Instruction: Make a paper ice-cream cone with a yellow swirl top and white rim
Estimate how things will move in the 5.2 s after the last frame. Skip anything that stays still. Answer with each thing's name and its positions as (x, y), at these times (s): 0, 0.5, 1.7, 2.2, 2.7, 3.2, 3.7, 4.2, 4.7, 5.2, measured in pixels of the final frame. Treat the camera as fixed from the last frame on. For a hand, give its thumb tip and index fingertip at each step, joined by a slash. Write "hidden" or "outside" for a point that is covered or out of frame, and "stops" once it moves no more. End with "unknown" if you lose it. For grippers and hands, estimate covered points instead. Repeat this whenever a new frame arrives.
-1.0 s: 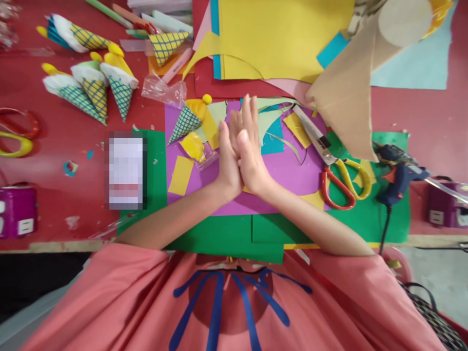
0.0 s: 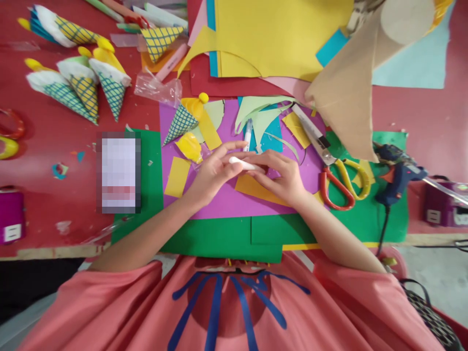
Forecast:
white clay strip: (245, 164) (245, 167) (252, 170) (250, 172) (249, 171) (245, 167) (241, 169) (242, 170) (242, 167) (247, 170)
left hand: (246, 165)/(252, 148) (247, 176)/(246, 163) (243, 183)/(242, 153) (240, 179)/(242, 166) (239, 176)/(243, 166) (239, 171)/(243, 164) (241, 174)/(245, 166) stops
right hand: (248, 172)/(242, 161) (247, 173)/(245, 163) (248, 175)/(245, 167) (245, 180)/(242, 166) (246, 181)/(243, 164) (246, 182)/(248, 155) (244, 182)/(246, 158) (246, 182)/(245, 158) (254, 174)/(247, 162) (249, 178)/(244, 165)

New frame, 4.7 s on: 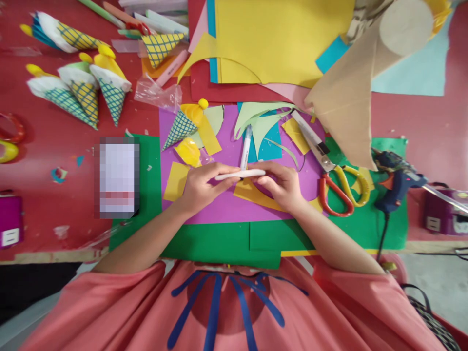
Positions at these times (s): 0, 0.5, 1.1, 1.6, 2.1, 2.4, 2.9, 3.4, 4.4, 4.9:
white clay strip: (241, 174) (246, 177) (247, 178) (249, 177) (252, 178) (252, 180) (251, 180) (249, 179) (252, 179) (247, 178)
left hand: (240, 179)/(241, 170) (242, 181)/(241, 173) (240, 182)/(240, 176) (240, 181)/(239, 175) (239, 181)/(240, 176) (241, 189)/(243, 168) (241, 191)/(242, 168) (240, 186)/(240, 173) (238, 183)/(242, 176) (238, 179)/(237, 175)
right hand: (253, 181)/(245, 168) (247, 185)/(243, 172) (244, 186)/(240, 171) (244, 187)/(241, 171) (244, 189)/(241, 171) (246, 185)/(242, 179) (247, 185)/(243, 179) (246, 185)/(242, 176) (247, 183)/(242, 175) (245, 187)/(243, 173)

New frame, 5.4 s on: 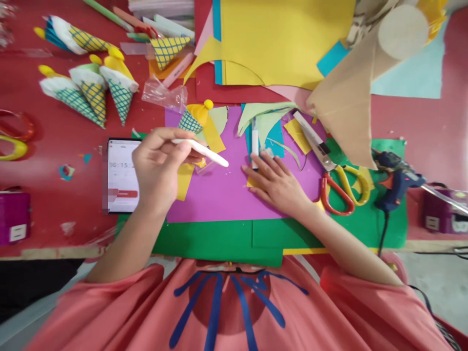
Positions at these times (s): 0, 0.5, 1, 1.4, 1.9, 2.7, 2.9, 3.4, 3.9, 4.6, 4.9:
white clay strip: (204, 151) (239, 182) (238, 200) (242, 200) (248, 199) (247, 196) (246, 174) (245, 174) (247, 179) (251, 183) (252, 181)
curved yellow paper scrap: (252, 182) (284, 157) (280, 144) stops
white marker pen: (254, 143) (286, 123) stops
purple paper sheet: (240, 163) (240, 163) (240, 163) (240, 163) (240, 163) (240, 163) (242, 151) stops
left hand: (194, 140)/(191, 136) (236, 180)/(233, 178) (236, 199)/(239, 196) (230, 194)/(236, 180) (245, 230)/(251, 205) (241, 224)/(246, 195) (242, 203)/(244, 175) (252, 205)/(258, 177) (242, 211)/(260, 188) (241, 221)/(265, 209) (248, 197)/(270, 172)
right hand: (251, 188)/(243, 168) (281, 185)/(266, 169) (256, 200)/(249, 188) (259, 202)/(252, 195) (262, 224)/(255, 212) (247, 234)/(249, 199) (244, 212)/(247, 178) (271, 188)/(265, 167) (277, 185)/(271, 164) (283, 182)/(278, 161) (283, 183)/(278, 162)

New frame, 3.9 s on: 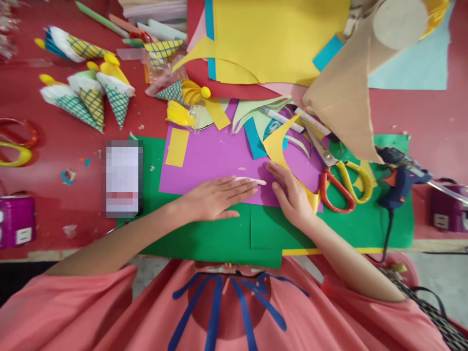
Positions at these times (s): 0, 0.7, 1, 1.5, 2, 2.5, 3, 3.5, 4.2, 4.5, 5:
white clay strip: (244, 179) (247, 183) (249, 181) (251, 178) (253, 176) (250, 180) (250, 172) (250, 176) (260, 195) (249, 178) (243, 180)
left hand: (240, 211)/(257, 188) (239, 221)/(263, 209) (245, 197)/(267, 171) (241, 204)/(263, 177) (239, 211)/(262, 187) (234, 225)/(260, 200) (249, 193)/(267, 168) (249, 206)/(268, 175) (245, 241)/(274, 215) (251, 203)/(271, 173) (255, 180)/(271, 144)
right hand: (274, 184)/(267, 164) (279, 182)/(274, 159) (279, 182)/(274, 161) (281, 181)/(275, 160) (281, 181)/(276, 161) (282, 181)/(276, 160) (282, 180)/(275, 160) (282, 180)/(276, 160) (284, 180)/(278, 160) (286, 179)/(281, 159) (281, 181)/(276, 161)

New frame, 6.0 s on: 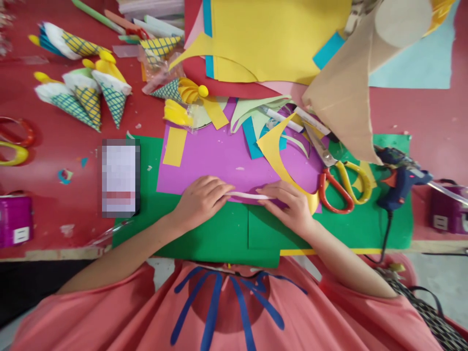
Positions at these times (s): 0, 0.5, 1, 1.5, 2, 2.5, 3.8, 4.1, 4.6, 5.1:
white clay strip: (245, 195) (243, 197) (240, 199) (251, 175) (267, 164) (251, 170) (242, 178) stops
green crosshatched paper cone with yellow swirl: (178, 91) (178, 91) (178, 91) (180, 90) (164, 77) (231, 176) (228, 176) (229, 176) (231, 175) (233, 176)
left hand: (230, 195)/(234, 190) (241, 193)/(237, 190) (238, 179)/(230, 175) (188, 91)/(181, 71) (162, 58)/(178, 74) (227, 156)/(239, 159) (241, 182)/(238, 162) (236, 178)/(236, 160) (230, 170)/(240, 162) (232, 167)/(242, 167)
right hand: (260, 201)/(255, 194) (273, 182)/(248, 193) (247, 194)/(234, 192) (254, 173)/(243, 178) (270, 155)/(261, 170) (259, 167)/(254, 176) (247, 175)/(244, 179) (245, 185)/(248, 182) (245, 185)/(247, 180) (242, 184)/(249, 178)

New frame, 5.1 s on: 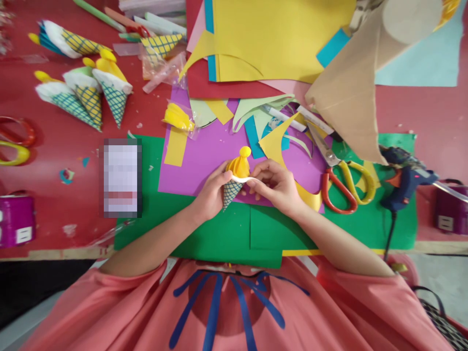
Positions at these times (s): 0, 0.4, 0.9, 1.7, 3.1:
right hand: (245, 185)/(251, 178) (243, 193)/(255, 179) (247, 186)/(250, 181) (244, 190)/(263, 181) (250, 188)/(251, 182)

